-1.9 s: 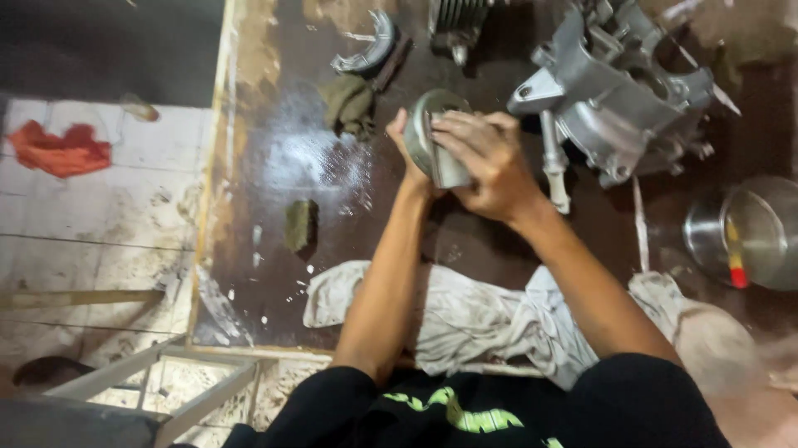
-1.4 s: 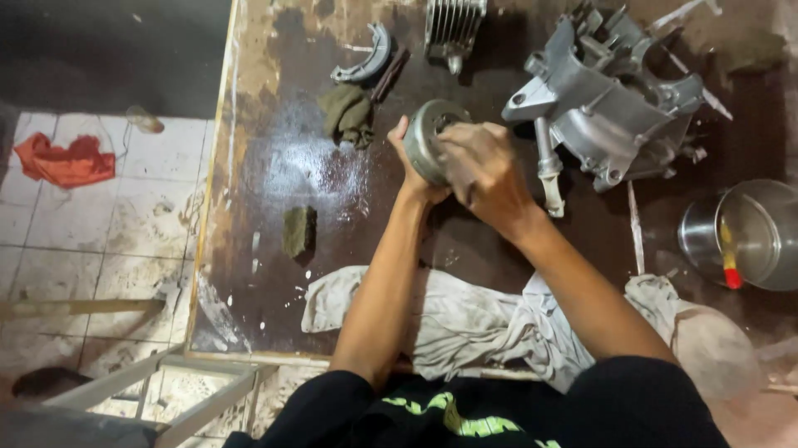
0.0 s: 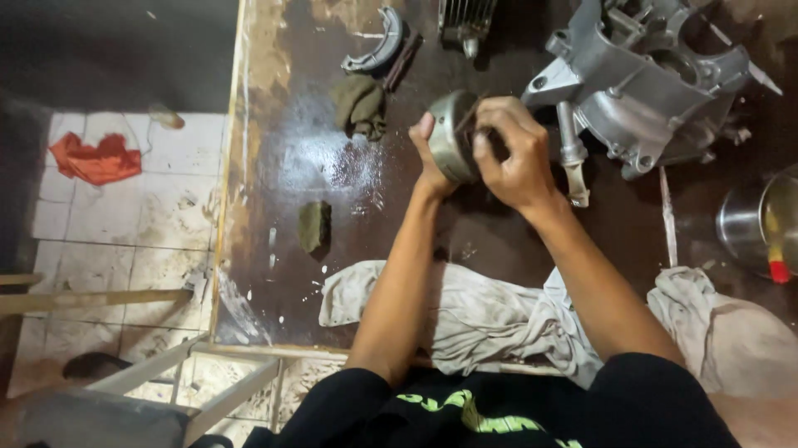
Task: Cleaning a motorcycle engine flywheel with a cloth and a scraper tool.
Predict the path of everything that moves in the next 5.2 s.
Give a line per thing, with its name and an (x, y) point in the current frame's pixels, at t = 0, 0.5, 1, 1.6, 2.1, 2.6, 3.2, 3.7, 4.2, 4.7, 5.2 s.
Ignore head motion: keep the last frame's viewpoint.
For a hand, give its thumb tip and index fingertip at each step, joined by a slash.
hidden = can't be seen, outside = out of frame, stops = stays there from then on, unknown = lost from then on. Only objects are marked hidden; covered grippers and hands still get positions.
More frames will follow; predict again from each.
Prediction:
left hand: (419, 114)/(469, 106) (420, 123)/(466, 103) (412, 124)/(465, 104) (408, 131)/(457, 123) (417, 122)/(469, 117) (415, 124)/(469, 113) (398, 117)/(467, 102) (400, 116)/(470, 104) (400, 116)/(471, 105) (410, 123)/(467, 108) (415, 123)/(469, 109)
right hand: (480, 127)/(484, 119) (490, 128)/(487, 118) (484, 128)/(481, 117) (483, 134)/(478, 118) (472, 143)/(466, 128) (483, 120)/(484, 111) (719, 164)/(721, 158) unknown

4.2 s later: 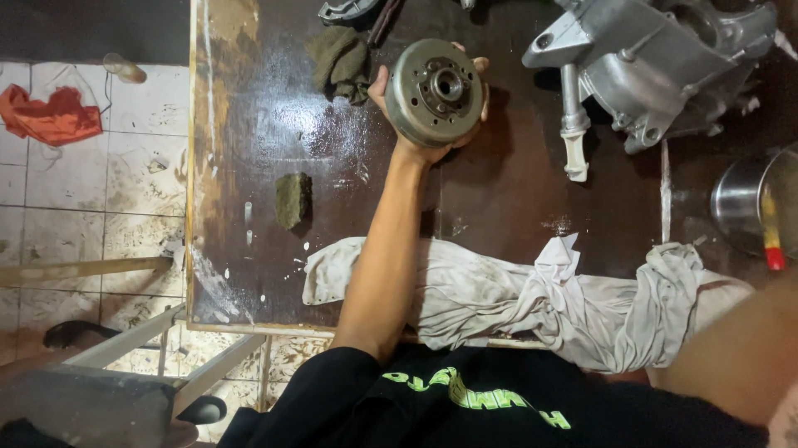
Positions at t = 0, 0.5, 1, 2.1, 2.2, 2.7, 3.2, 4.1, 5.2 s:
round metal flywheel: (434, 92) (437, 95) (447, 96) (435, 95) (429, 89) (423, 86) (428, 89) (415, 92) (448, 91)
folded sandpaper piece: hidden (451, 90) (473, 80) (467, 72) (462, 84) (464, 75) (466, 84) (459, 104) (486, 63)
left hand: (375, 66)/(461, 50) (390, 73)/(458, 52) (396, 72)/(460, 53) (380, 80)/(447, 51) (372, 79)/(438, 47) (366, 70)/(447, 44) (372, 68)/(455, 46) (405, 129)/(433, 92) (392, 78)/(458, 47)
right hand: (727, 80)/(727, 55) (470, 109)/(457, 89) (476, 88)/(468, 70) (471, 93)/(470, 68) (462, 118)/(464, 90) (468, 100)/(471, 80) (473, 111)/(470, 88) (460, 96)/(465, 89) (493, 78)/(484, 58)

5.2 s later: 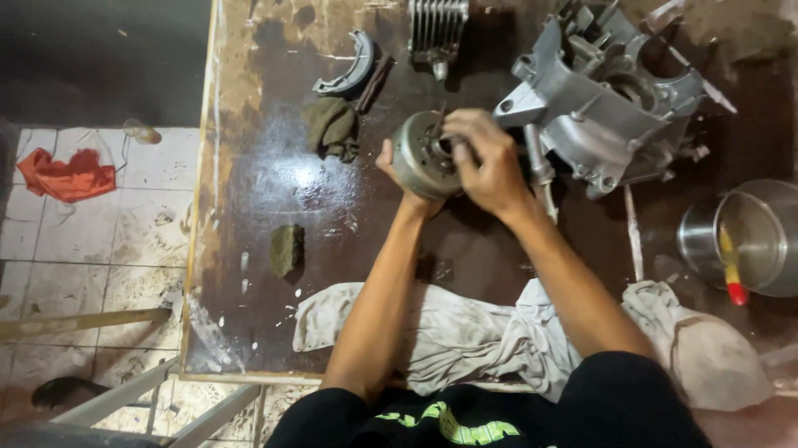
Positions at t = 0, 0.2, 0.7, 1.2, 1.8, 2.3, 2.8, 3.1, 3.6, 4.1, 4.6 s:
round metal flywheel: (426, 154) (410, 152) (413, 151) (411, 150) (411, 154) (424, 155) (418, 152) (416, 150) (413, 151) (413, 152) (415, 157)
folded sandpaper piece: (450, 133) (420, 151) (425, 156) (422, 154) (432, 147) (509, 128) (758, 250) (698, 233) (578, 200) (425, 158) (433, 160)
left hand: (379, 145)/(432, 120) (366, 140)/(432, 121) (372, 143)/(429, 117) (370, 136)/(434, 114) (374, 139)/(437, 118) (371, 138)/(432, 112) (363, 135)/(434, 117) (359, 133)/(430, 111) (360, 132)/(429, 112) (366, 137)/(426, 121) (372, 144)/(433, 126)
right hand: (457, 144)/(449, 130) (429, 180)/(419, 158) (439, 185)/(425, 165) (434, 189)/(421, 168) (443, 169)/(435, 149) (510, 126)/(512, 117) outside (738, 248)/(754, 236) (797, 186)/outside (445, 188)/(423, 151) (437, 192)/(430, 153)

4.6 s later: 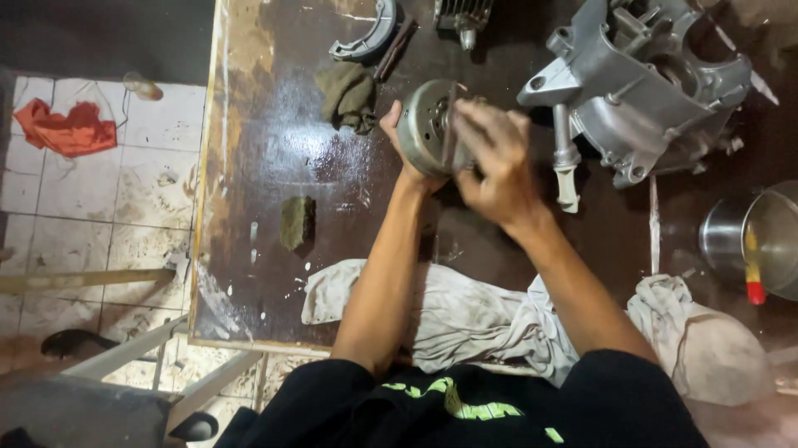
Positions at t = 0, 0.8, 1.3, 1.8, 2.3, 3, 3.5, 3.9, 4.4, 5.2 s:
round metal flywheel: (434, 127) (444, 134) (451, 137) (450, 137) (451, 139) (429, 131) (430, 130) (426, 134) (435, 132) (433, 138)
folded sandpaper piece: (456, 131) (481, 131) (487, 141) (487, 144) (493, 133) (480, 138) (466, 122) (454, 139) (458, 145) (465, 138)
left hand: (389, 110)/(455, 94) (398, 106)/(463, 96) (402, 109)/(469, 99) (405, 109)/(472, 101) (406, 111)/(474, 103) (379, 115)/(453, 93) (383, 117)/(455, 105) (382, 113)/(451, 101) (391, 108)/(464, 98) (385, 112)/(456, 102)
right hand: (458, 166)/(454, 123) (497, 161)/(471, 130) (497, 167)/(473, 137) (493, 168)/(476, 138) (488, 151)/(480, 125) (474, 153)/(467, 133) (448, 175)/(461, 150) (437, 180)/(455, 139) (445, 162)/(453, 149) (445, 178)/(458, 146)

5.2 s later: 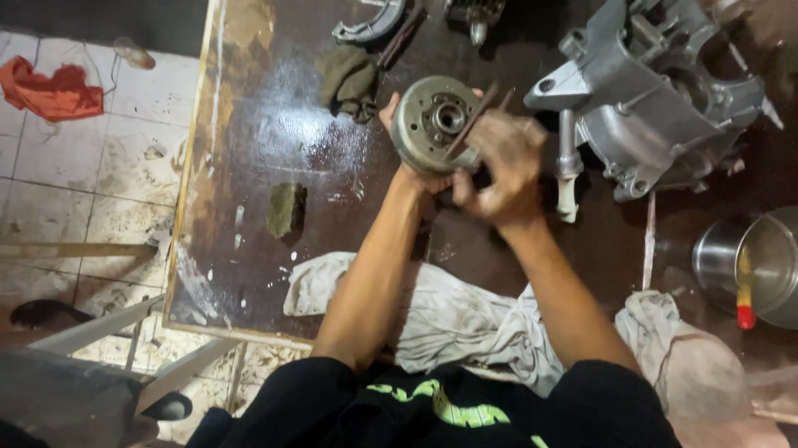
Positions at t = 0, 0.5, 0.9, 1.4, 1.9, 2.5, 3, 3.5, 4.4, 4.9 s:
round metal flywheel: (436, 124) (431, 109) (440, 90) (442, 98) (439, 104) (434, 105) (430, 110) (433, 107) (428, 114) (452, 105)
folded sandpaper piece: (473, 129) (458, 133) (495, 86) (494, 101) (467, 125) (442, 136) (470, 125) (473, 106) (462, 105) (519, 124)
left hand: (387, 92)/(465, 86) (386, 75)/(476, 74) (387, 61)/(481, 62) (391, 67)/(478, 65) (385, 74)/(470, 70) (385, 73)/(475, 69) (381, 73)/(471, 67) (381, 79)/(460, 71) (392, 75)/(458, 84) (403, 63)/(476, 81)
right hand: (448, 172)/(464, 138) (463, 147)/(465, 130) (475, 129)/(476, 113) (475, 129)/(477, 121) (466, 138)/(465, 127) (434, 179)/(452, 143) (444, 164)/(472, 146) (450, 154)/(468, 121) (447, 145)/(466, 111) (514, 140)/(514, 129)

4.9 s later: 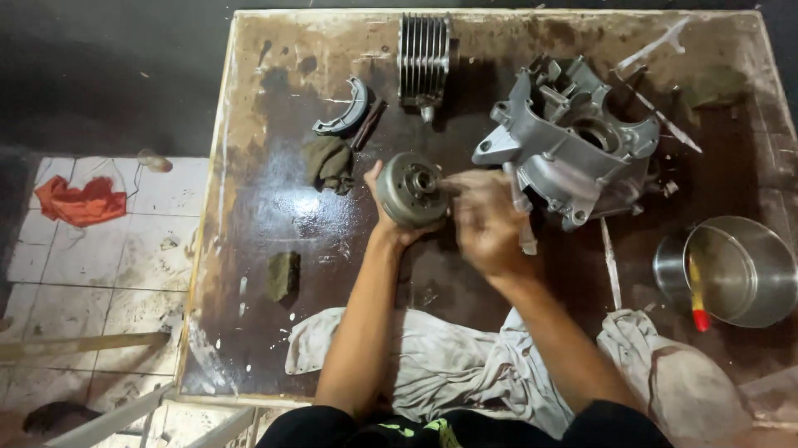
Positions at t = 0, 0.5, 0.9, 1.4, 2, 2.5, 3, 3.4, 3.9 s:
round metal flywheel: (413, 189) (413, 198) (415, 201) (406, 196) (402, 219) (417, 210) (404, 210) (423, 212) (414, 207)
folded sandpaper piece: (451, 193) (774, 292) (719, 291) (547, 202) (406, 221) (395, 254) (411, 195) (390, 234) (423, 243)
left hand: (369, 164)/(428, 168) (372, 171)/(435, 177) (374, 173)/(436, 178) (366, 175)/(431, 177) (376, 189)/(426, 182) (378, 186)/(432, 187) (372, 187)/(422, 199) (384, 189)/(429, 187) (374, 185)/(434, 180)
right hand: (450, 205)/(450, 198) (768, 294)/(768, 307) (708, 298)/(721, 285) (547, 219)/(557, 195) (407, 240)/(397, 200) (400, 247)/(384, 226) (407, 233)/(399, 200) (389, 245)/(386, 209) (427, 256)/(415, 226)

